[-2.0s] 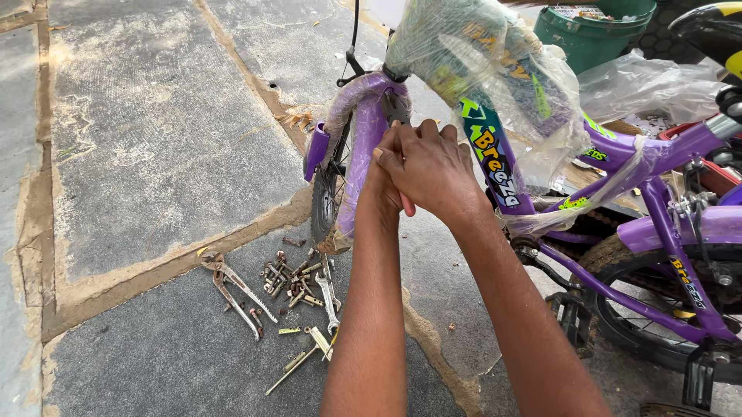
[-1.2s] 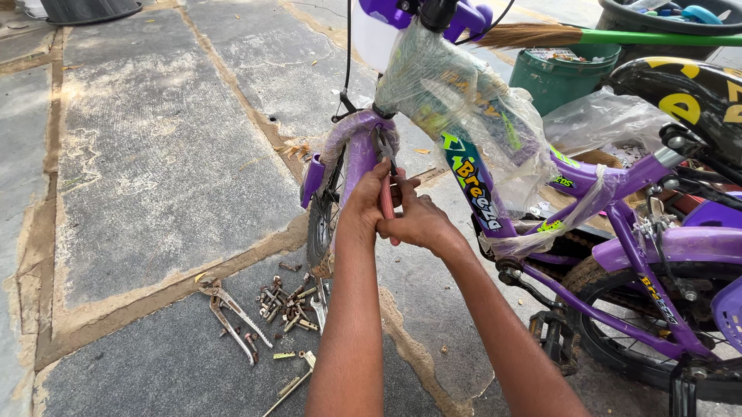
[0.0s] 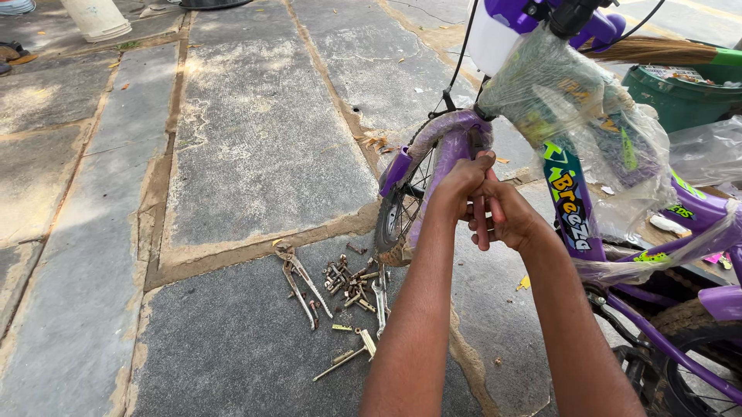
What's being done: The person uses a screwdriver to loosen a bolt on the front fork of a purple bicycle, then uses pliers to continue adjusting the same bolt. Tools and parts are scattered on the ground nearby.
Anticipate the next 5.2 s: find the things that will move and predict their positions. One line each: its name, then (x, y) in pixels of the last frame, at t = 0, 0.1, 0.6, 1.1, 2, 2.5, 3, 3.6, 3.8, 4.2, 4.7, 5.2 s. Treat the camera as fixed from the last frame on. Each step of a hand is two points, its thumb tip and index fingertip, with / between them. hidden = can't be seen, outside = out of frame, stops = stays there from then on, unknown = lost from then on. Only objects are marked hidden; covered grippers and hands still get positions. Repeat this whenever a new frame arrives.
red-handled pliers: (483, 191) (485, 191) (487, 191) (491, 183) (493, 175) (492, 178) (480, 178) (484, 193) (475, 181) (474, 178) (477, 178) (484, 180)
left hand: (491, 153)/(490, 177) (493, 153)/(493, 178) (500, 155)/(497, 176) (507, 155)/(487, 175) (460, 147)/(457, 151) (465, 146)/(466, 152) (490, 154)/(485, 166) (496, 176)/(489, 185) (483, 168)/(486, 173) (478, 164)/(476, 168) stops
right hand: (480, 187)/(468, 193) (481, 188)/(469, 196) (491, 180)/(473, 197) (500, 186)/(484, 164) (505, 174)/(480, 160) (497, 167)/(477, 171) (462, 179)/(466, 192) (490, 186)/(493, 193) (488, 179)/(482, 184) (482, 179)/(486, 185) (491, 179)/(503, 174) (500, 184)/(492, 181)

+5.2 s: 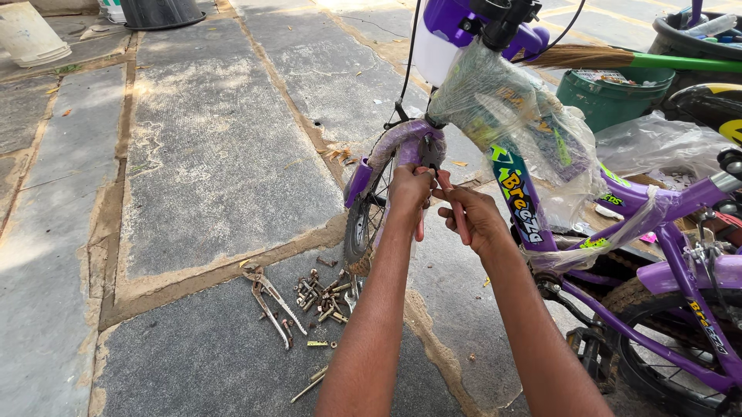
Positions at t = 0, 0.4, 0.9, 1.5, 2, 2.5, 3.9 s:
red-handled pliers: (436, 188) (433, 185) (426, 182) (429, 183) (436, 181) (433, 179) (442, 165)
left hand: (432, 172)/(430, 173) (430, 168)/(431, 166) (424, 164)/(430, 171) (431, 165)/(437, 169) (434, 163)/(441, 168) (443, 167)/(456, 176) (442, 162)/(457, 162)
right hand: (450, 190)/(444, 188) (421, 194)/(446, 178) (408, 225)/(430, 177) (416, 223)/(445, 163) (415, 212)/(446, 165) (426, 211)/(456, 168) (439, 211)/(459, 155)

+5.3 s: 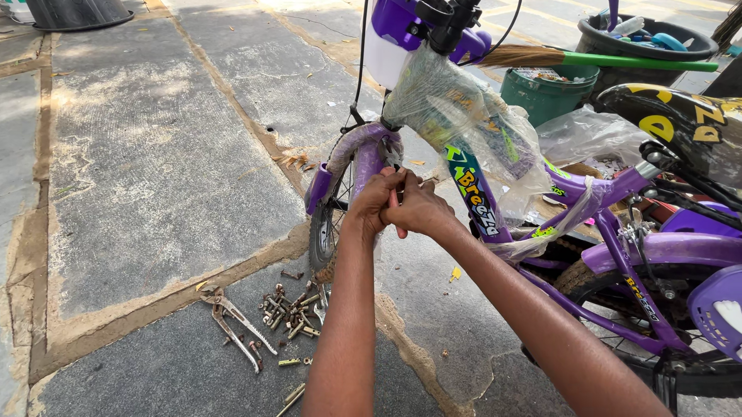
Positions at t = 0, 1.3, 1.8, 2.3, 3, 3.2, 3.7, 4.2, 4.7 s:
left hand: (401, 171)/(412, 178) (395, 166)/(405, 178) (397, 161)/(409, 173) (398, 158)/(408, 171) (409, 165)/(402, 182) (409, 162)/(414, 177) (404, 167)/(413, 175) (405, 163)/(398, 170) (403, 159)/(396, 164)
right hand: (390, 221)/(411, 170) (385, 221)/(409, 170) (389, 218)/(408, 173) (382, 224)/(411, 173) (388, 220)/(420, 170) (386, 219)/(418, 168) (391, 216)/(417, 160) (384, 206)/(413, 167) (380, 211)/(414, 164)

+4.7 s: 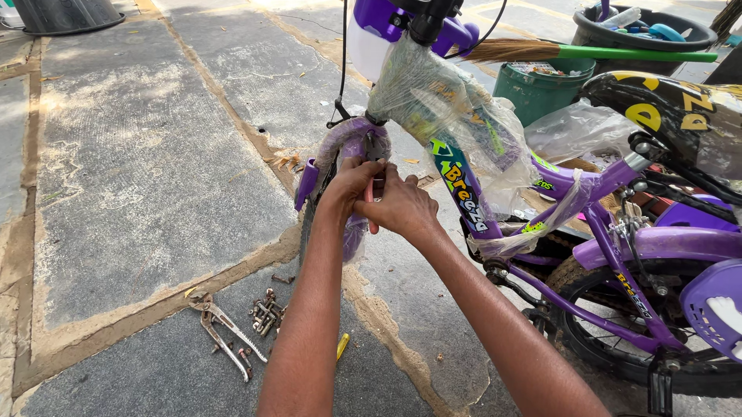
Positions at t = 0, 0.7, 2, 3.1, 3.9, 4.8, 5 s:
right hand: (357, 212)/(393, 164) (357, 225)/(396, 166) (356, 225)/(397, 169) (359, 234)/(395, 174) (365, 207)/(389, 177) (411, 185)/(371, 184) (409, 186)/(372, 182)

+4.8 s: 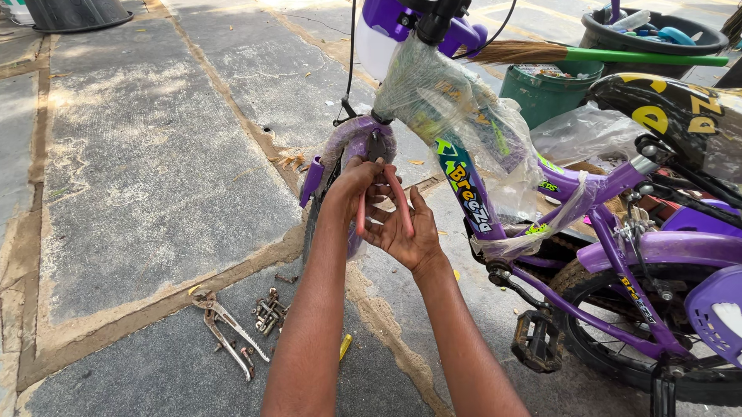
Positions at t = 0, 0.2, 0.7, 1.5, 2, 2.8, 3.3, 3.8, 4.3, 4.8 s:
red-handled pliers: (380, 189) (380, 188) (382, 187) (391, 188) (390, 184) (382, 188) (378, 191) (376, 181) (378, 183) (379, 174)
left hand: (381, 160)/(382, 165) (383, 160)/(383, 168) (381, 162)/(361, 162) (379, 150)/(367, 164) (379, 158)/(365, 157) (368, 171)/(366, 172) (366, 163)/(371, 173) (367, 165)/(374, 173) (376, 167)/(376, 168) (380, 166)/(377, 165)
right hand: (416, 183)/(376, 183) (414, 185)/(377, 180) (414, 183)/(373, 171) (416, 182)/(387, 159) (405, 177)/(377, 172) (381, 180)/(373, 189) (365, 187)/(383, 200) (359, 198)/(400, 186) (364, 205)/(400, 172) (356, 204)/(401, 164)

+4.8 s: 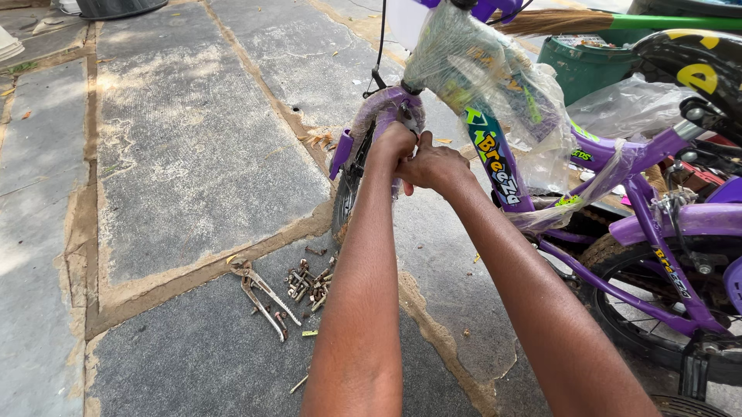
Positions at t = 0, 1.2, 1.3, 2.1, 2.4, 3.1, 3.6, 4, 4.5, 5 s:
red-handled pliers: (410, 147) (409, 156) (407, 156) (405, 156) (409, 155) (419, 160) (412, 152) (411, 152) (414, 161) (423, 157)
left hand: (410, 140)/(407, 140) (408, 138)/(409, 147) (407, 135)/(411, 146) (403, 136)/(406, 146) (407, 133)/(410, 143) (422, 132)/(422, 144) (413, 129)/(408, 140) (412, 129)/(405, 139) (424, 148)/(390, 139) (429, 140)/(390, 134)
right hand: (389, 175)/(433, 136) (432, 167)/(437, 157) (433, 166)/(435, 159) (432, 165)/(421, 169) (433, 166)/(418, 170) (441, 164)/(413, 165) (437, 156)/(402, 149) (432, 150)/(394, 143) (423, 164)/(387, 156) (439, 155)/(396, 152)

